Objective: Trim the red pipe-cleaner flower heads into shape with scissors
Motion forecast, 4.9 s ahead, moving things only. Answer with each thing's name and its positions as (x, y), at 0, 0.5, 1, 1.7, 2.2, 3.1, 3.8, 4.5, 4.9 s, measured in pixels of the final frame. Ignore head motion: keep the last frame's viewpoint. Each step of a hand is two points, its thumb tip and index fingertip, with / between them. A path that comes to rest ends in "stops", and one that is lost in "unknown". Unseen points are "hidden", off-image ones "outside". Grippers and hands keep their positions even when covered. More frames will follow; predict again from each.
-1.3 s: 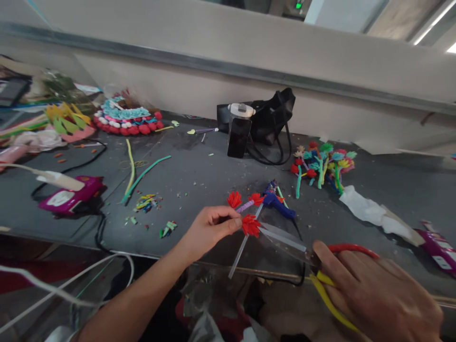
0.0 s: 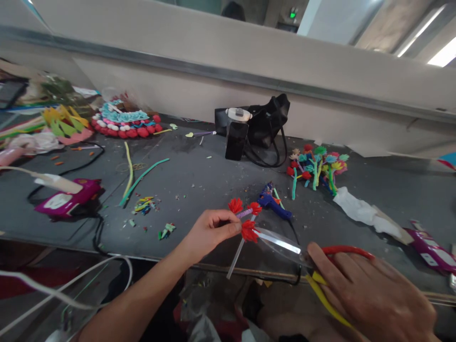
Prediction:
scissors with red and yellow handles: (307, 259) (308, 260) (309, 260) (295, 266) (287, 265) (305, 284) stops
left hand: (245, 227)/(242, 235) (245, 227)/(242, 235) (245, 228)/(242, 236) (241, 232)/(233, 242) (238, 229)/(231, 237) (246, 227)/(244, 225) (249, 228)/(247, 227) stops
right hand: (326, 272)/(310, 250) (332, 273)/(311, 252) (333, 274)/(314, 251) (314, 273)/(294, 260) (289, 265)/(281, 260) (300, 297)/(298, 283) stops

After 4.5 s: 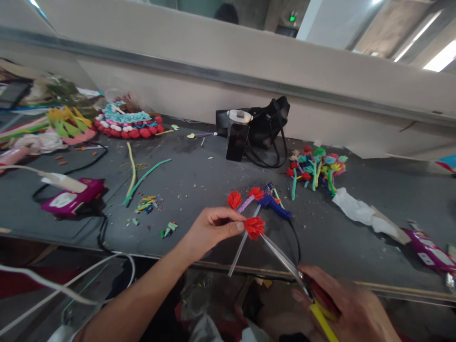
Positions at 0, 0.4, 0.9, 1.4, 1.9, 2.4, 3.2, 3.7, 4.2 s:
scissors with red and yellow handles: (302, 280) (303, 280) (303, 280) (303, 281) (308, 291) stops
left hand: (250, 227)/(249, 225) (250, 227)/(249, 225) (248, 227)/(250, 225) (248, 228)/(249, 225) (247, 227)/(247, 229) (245, 226)/(244, 231) (246, 229)/(246, 233) (247, 231)/(247, 234) (245, 225)/(240, 233)
right hand: (298, 293)/(295, 279) (298, 293)/(297, 280) (298, 292)/(298, 279) (299, 294)/(296, 280) (299, 299)/(291, 297) (302, 302)/(295, 307) unknown

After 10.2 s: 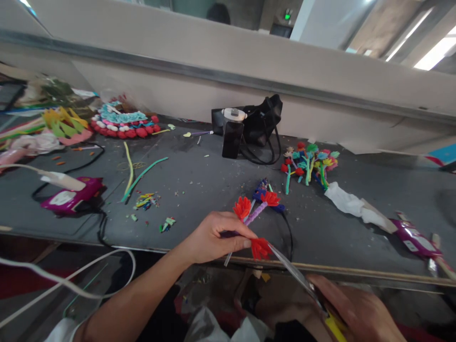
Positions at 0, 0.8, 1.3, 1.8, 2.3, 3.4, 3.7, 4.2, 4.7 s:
scissors with red and yellow handles: (313, 294) (316, 273) (317, 265) (314, 264) (315, 266) (322, 271) (315, 284) (310, 286) (309, 285)
left hand: (255, 244)/(257, 242) (246, 230)/(245, 229) (246, 231)/(242, 231) (247, 232)/(245, 234) (247, 233)/(245, 235) (246, 231)/(244, 230) (245, 230)/(246, 230) (249, 235)/(249, 232) (249, 235)/(251, 233)
right hand: (325, 303)/(307, 295) (329, 284)/(313, 261) (329, 278)/(315, 254) (325, 278)/(313, 254) (327, 282)/(314, 256) (332, 284)/(321, 262) (314, 292)/(308, 272) (309, 295)/(302, 274) (311, 293)/(304, 273)

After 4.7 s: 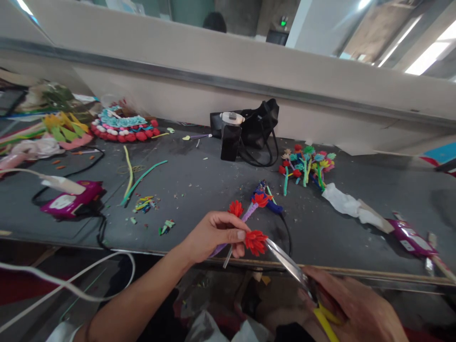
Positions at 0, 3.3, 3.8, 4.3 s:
red pipe-cleaner flowers on purple stems: (249, 223) (250, 220) (249, 220) (244, 210)
scissors with red and yellow handles: (308, 286) (317, 291) (315, 290) hidden
left hand: (247, 236)/(249, 234) (248, 242)/(249, 242) (247, 242)/(248, 242) (243, 233)/(238, 229)
right hand: (309, 294)/(302, 274) (331, 295)/(309, 285) (326, 296)/(304, 280) unknown

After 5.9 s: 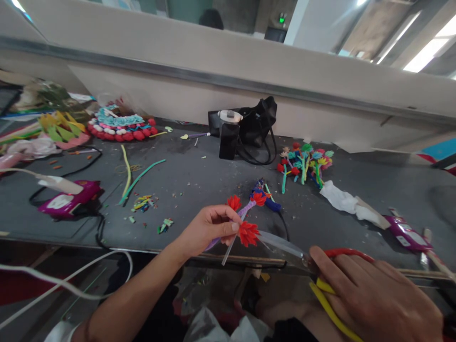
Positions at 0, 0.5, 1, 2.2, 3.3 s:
red pipe-cleaner flowers on purple stems: (244, 220) (244, 221) (244, 222) (242, 212) (237, 207)
scissors with red and yellow handles: (310, 261) (310, 262) (311, 262) (310, 276) (310, 286)
left hand: (242, 226)/(239, 228) (242, 227)/(239, 228) (241, 228)/(238, 228) (239, 225)/(243, 215) (241, 235)/(237, 229)
right hand: (327, 278)/(313, 254) (329, 278)/(313, 254) (329, 280)/(314, 256) (317, 289)/(305, 270) (307, 296)/(297, 278)

